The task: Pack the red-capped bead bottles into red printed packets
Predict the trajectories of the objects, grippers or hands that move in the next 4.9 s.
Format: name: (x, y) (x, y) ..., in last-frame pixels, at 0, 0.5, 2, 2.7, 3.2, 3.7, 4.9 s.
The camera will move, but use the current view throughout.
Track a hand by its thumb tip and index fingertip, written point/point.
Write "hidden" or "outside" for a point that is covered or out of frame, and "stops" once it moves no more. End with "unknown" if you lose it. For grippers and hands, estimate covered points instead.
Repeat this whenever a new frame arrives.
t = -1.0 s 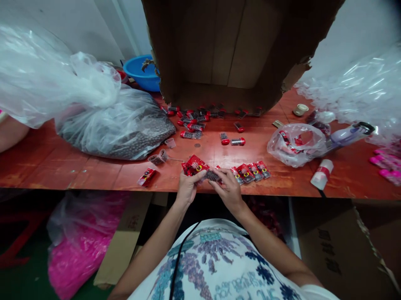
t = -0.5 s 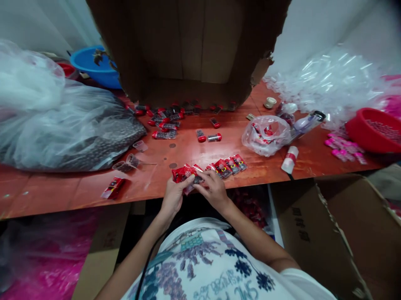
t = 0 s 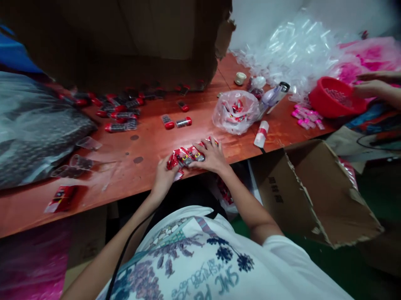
stack of red printed packets: (192, 169) (229, 168) (116, 170) (112, 170) (111, 173) (116, 174) (129, 176)
bunch of filled red packets: (199, 152) (247, 182) hidden hidden hidden hidden hidden
red packet with bead bottle: (185, 156) (237, 170) hidden hidden hidden hidden hidden
red-capped bead bottle: (184, 122) (184, 122) (183, 140) (162, 168) (162, 167) (162, 172) (168, 168)
right hand: (193, 166)/(196, 144) (248, 183)/(253, 169) (174, 142)/(175, 137) (151, 178)/(148, 165) (152, 175)/(152, 163) (150, 180)/(148, 169) (158, 171)/(157, 162)

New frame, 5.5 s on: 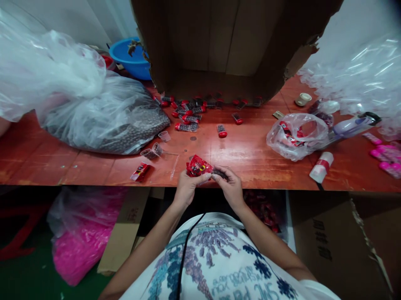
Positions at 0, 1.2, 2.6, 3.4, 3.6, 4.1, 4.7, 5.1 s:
stack of red printed packets: (196, 167) (193, 168) (191, 172) (185, 177) (187, 179) (188, 178) (189, 171) (191, 171)
red-capped bead bottle: (219, 172) (215, 172) (214, 174) (209, 176) (210, 177) (209, 175) (211, 176) (214, 177)
left hand: (211, 175)/(207, 170) (204, 169)/(202, 172) (204, 175)/(200, 179) (198, 173)/(199, 178) (200, 173)/(200, 183) (199, 173)/(200, 183) (203, 177)/(199, 167) (206, 177)/(201, 167)
right hand: (215, 176)/(214, 167) (216, 175)/(213, 165) (212, 178)/(211, 169) (214, 176)/(211, 170) (214, 175)/(210, 171) (213, 174)/(209, 172) (207, 181)/(206, 172) (210, 182)/(209, 173)

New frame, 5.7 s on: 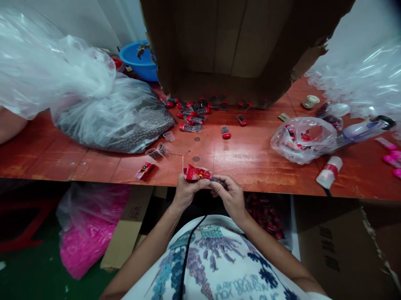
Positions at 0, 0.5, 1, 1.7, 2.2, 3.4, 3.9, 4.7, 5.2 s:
stack of red printed packets: (195, 173) (191, 174) (196, 170) (199, 170) (197, 171) (198, 167) (190, 169) (198, 173) (203, 178)
left hand: (208, 181)/(205, 175) (201, 173)/(198, 184) (209, 178)/(203, 183) (213, 177)/(208, 179) (211, 178)/(206, 174) (211, 173)/(206, 171) (204, 169)/(201, 168) (212, 173)/(210, 179) (213, 176)/(212, 187)
right hand: (213, 184)/(212, 179) (215, 179)/(214, 175) (214, 181)/(213, 175) (215, 183)/(215, 176) (216, 181)/(216, 174) (216, 176)/(212, 172) (219, 173)/(214, 173) stops

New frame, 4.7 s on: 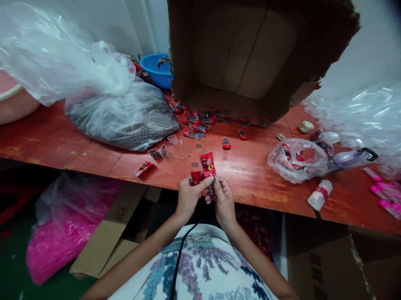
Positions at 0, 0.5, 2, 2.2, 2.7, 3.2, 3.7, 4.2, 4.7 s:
stack of red printed packets: (197, 177) (201, 182) (197, 174) (196, 174) (193, 174) (193, 174) (189, 166) (191, 165) (190, 161)
red-capped bead bottle: (212, 185) (212, 188) (210, 187) (209, 187) (211, 189) (207, 192) (208, 179) (208, 174) (209, 171)
left hand: (211, 178)/(207, 184) (211, 181)/(208, 192) (210, 183)/(206, 191) (209, 183)/(205, 190) (205, 186)/(202, 181) (205, 184)/(204, 180) (200, 171)/(192, 178) (200, 170)/(196, 175) (199, 166)/(190, 175)
right hand: (216, 181)/(212, 181) (217, 182)/(213, 183) (212, 189)/(207, 192) (213, 187)/(206, 191) (207, 193)/(203, 187) (208, 192)/(202, 186) (206, 183)/(209, 169) (209, 179)/(205, 171) (209, 176)/(205, 171)

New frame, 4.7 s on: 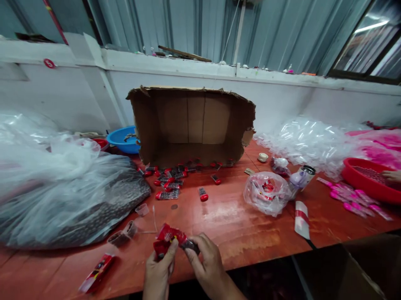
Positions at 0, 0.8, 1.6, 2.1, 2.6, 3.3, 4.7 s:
stack of red printed packets: (165, 240) (147, 244) (150, 254) (156, 253) (159, 252) (149, 243) (165, 256)
red-capped bead bottle: (189, 245) (181, 250) (158, 200) (149, 200) (144, 201) stops
bunch of red-capped bead bottles: (171, 179) (171, 179) (171, 179) (171, 179) (181, 194) (201, 202) (201, 202)
red-capped bead bottle: hidden hidden hidden hidden hidden (180, 220) (189, 251)
left hand: (176, 242)/(168, 260) (159, 239)/(153, 250) (156, 251)/(157, 254) (159, 252)/(160, 254) (159, 254)/(160, 249) (158, 240)/(155, 253) (173, 252)/(168, 265)
right hand: (190, 251)/(185, 245) (183, 253)/(179, 249) (159, 205)/(158, 202) (153, 198)/(148, 195) (171, 194)/(171, 186) (179, 219)/(177, 211) (187, 247)/(182, 242)

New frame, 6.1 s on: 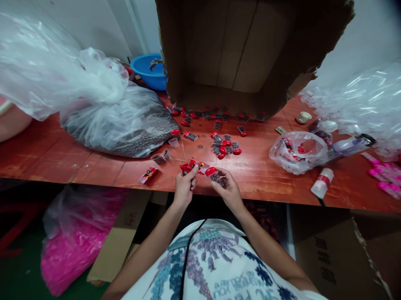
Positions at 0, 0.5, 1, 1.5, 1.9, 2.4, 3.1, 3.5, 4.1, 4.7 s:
stack of red printed packets: (188, 167) (186, 168) (188, 168) (189, 169) (195, 170) (198, 167) (207, 171) (195, 175) (205, 173) (206, 176)
red-capped bead bottle: (216, 175) (214, 176) (214, 175) (212, 177) (216, 179) (215, 177) (220, 175) (226, 169) stops
red printed packet: (200, 167) (200, 168) (201, 168) (202, 170) (203, 169) (205, 167) (213, 170) (225, 168) stops
left hand: (198, 167)/(196, 172) (197, 167)/(193, 174) (198, 169)/(194, 176) (199, 170)/(195, 177) (207, 174)/(199, 174) (209, 173)/(202, 176) (218, 177)/(211, 179) (199, 168)/(204, 165) (211, 177)/(212, 174) (210, 175)/(211, 174)
right hand: (213, 183)/(216, 170) (212, 184)/(214, 170) (212, 182)/(214, 169) (211, 184)/(211, 171) (212, 184)/(212, 174) (212, 182)/(214, 169) (215, 182)/(217, 166) (221, 174)/(222, 164) (213, 180)/(215, 170) (220, 180)/(216, 173)

